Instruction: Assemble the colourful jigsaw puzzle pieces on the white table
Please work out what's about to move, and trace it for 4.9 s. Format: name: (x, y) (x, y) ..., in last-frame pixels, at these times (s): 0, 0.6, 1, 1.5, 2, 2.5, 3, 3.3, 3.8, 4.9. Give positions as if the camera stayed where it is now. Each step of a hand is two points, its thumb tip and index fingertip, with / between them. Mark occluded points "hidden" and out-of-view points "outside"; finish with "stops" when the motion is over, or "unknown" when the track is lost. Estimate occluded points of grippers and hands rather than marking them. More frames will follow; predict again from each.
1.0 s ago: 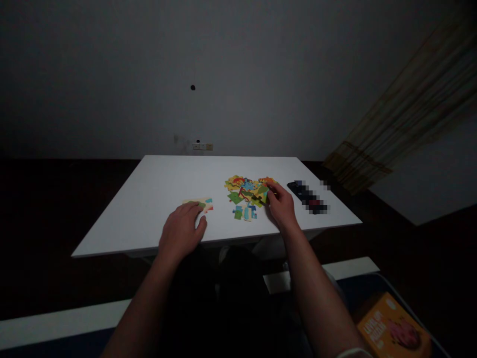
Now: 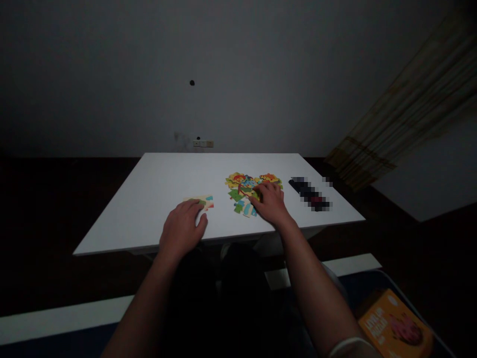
left hand: (205, 214)/(207, 206) (205, 214)/(207, 206) (205, 214)/(207, 206) (201, 214)/(199, 193) (197, 212)/(193, 193) (206, 216)/(209, 205) stops
right hand: (252, 196)/(255, 190) (252, 195)/(253, 185) (258, 192)/(257, 184) (250, 201)/(247, 193) (248, 201)/(251, 190) (251, 201)/(251, 195) (251, 202)/(247, 197) (250, 202)/(248, 194) (250, 207)/(248, 194) (263, 195)/(260, 183)

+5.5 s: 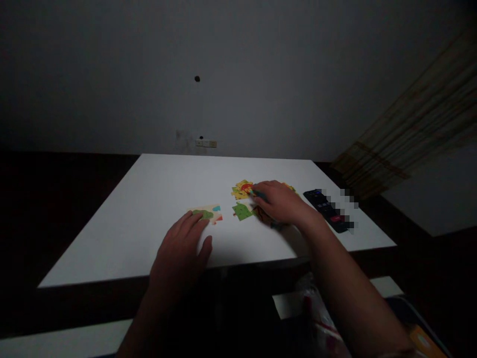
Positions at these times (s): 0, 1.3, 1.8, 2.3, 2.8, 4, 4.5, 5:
green and brown puzzle piece: hidden (262, 210) (262, 210) (262, 210) (262, 210) (265, 190) (228, 182) (229, 180)
teal striped puzzle piece: hidden (277, 217) (277, 217) (277, 217) (277, 217) hidden hidden (271, 229)
left hand: (208, 240)/(212, 222) (207, 240)/(209, 222) (207, 240)/(209, 221) (206, 242)/(209, 222) (208, 241)/(209, 222) (269, 240)/(277, 221) (279, 250)/(278, 229) (275, 246)/(277, 222)
right hand: (258, 201)/(250, 192) (258, 179)/(253, 176) (256, 182)/(255, 179) (267, 181)/(261, 176) (284, 178)/(275, 174) (283, 196)/(274, 194) (241, 187)/(238, 187) (289, 228)/(278, 213)

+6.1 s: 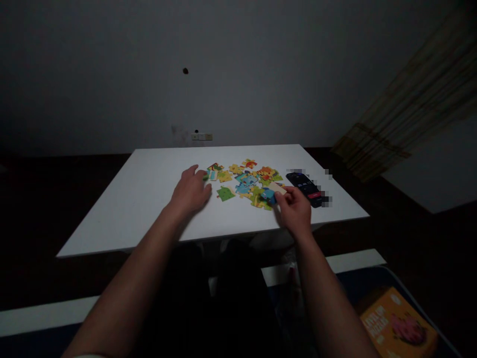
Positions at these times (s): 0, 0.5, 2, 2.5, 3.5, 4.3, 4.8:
blue and cream puzzle piece: (274, 192) hidden (243, 204) stops
light blue puzzle piece: hidden (237, 210) (199, 214) (207, 208) (214, 195) stops
green and yellow puzzle piece: hidden hidden (252, 200) (252, 200) (281, 207) hidden hidden
left hand: (211, 185)/(208, 175) (210, 217)/(207, 196) (188, 221)/(184, 208) (190, 224)/(192, 206) (250, 221)/(247, 204) (246, 221)/(246, 207) (246, 221)/(245, 207)
right hand: (278, 194)/(279, 189) (247, 203)/(246, 199) (217, 218)/(209, 213) (220, 222)/(215, 218) (292, 211)/(289, 206) (256, 199)/(256, 191) (267, 184)/(265, 177)

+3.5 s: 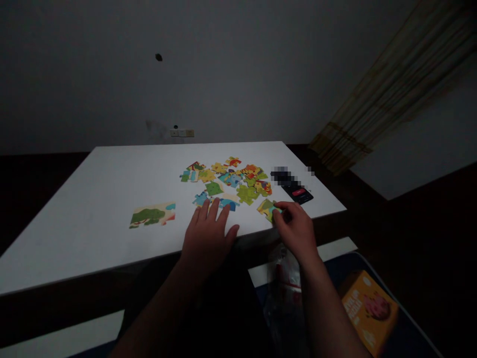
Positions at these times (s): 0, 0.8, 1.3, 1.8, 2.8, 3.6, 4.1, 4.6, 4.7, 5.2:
green and yellow puzzle piece: (268, 209) hidden hidden hidden hidden (254, 213) stops
orange patterned puzzle piece: hidden hidden (245, 191) (238, 197) (244, 202) (242, 199) stops
yellow and purple puzzle piece: hidden hidden hidden hidden hidden (275, 199) (262, 200) hidden hidden hidden
left hand: (235, 227)/(231, 207) (231, 227)/(230, 211) (230, 227)/(230, 211) (230, 227)/(230, 212) (232, 225)/(231, 210) (236, 233)/(242, 219) (236, 228)/(238, 208) stops
right hand: (278, 212)/(275, 207) (242, 201)/(241, 193) (252, 185)/(249, 177) (260, 180)/(260, 179) (257, 203)/(252, 198) (282, 197)/(280, 192) (271, 200)/(268, 192) (264, 192)/(263, 183) (255, 191)/(255, 178) (261, 182)/(256, 178)

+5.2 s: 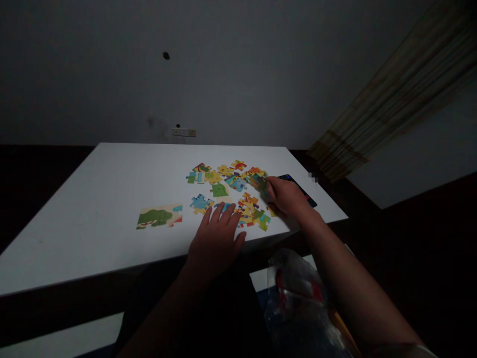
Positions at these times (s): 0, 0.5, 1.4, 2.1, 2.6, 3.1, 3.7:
blue and green puzzle piece: (257, 182) (258, 160) stops
lime green puzzle piece: hidden hidden (264, 181) (261, 179) (258, 176) (272, 170) (282, 183)
right hand: (269, 187)/(263, 183) (266, 154)/(261, 158) (288, 157)/(286, 159) unknown

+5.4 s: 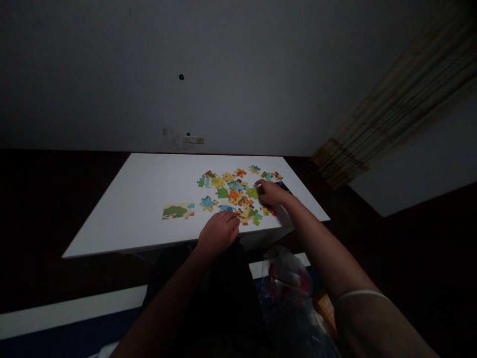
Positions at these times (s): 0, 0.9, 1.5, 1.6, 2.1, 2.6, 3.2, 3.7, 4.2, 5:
orange and yellow puzzle piece: (235, 197) (235, 197) (235, 197) (235, 197) (235, 197) (235, 197) (233, 193) (215, 189) (192, 183) (183, 185)
left hand: (236, 227)/(241, 224) (238, 226)/(244, 216) (238, 226)/(243, 216) (238, 226)/(243, 216) (237, 225)/(242, 215) (241, 217)/(246, 204) (234, 200)/(237, 196) (216, 188)/(218, 183) (194, 180)/(193, 176) (158, 237)/(163, 223)
right hand: (264, 197)/(257, 186) (251, 198)/(254, 191) (260, 188)/(261, 187) (261, 192)/(260, 192) (268, 185)/(261, 181) (259, 198)/(255, 193) (260, 202)/(256, 197) (260, 202)/(257, 198) (262, 202)/(257, 198) (258, 200)/(255, 192)

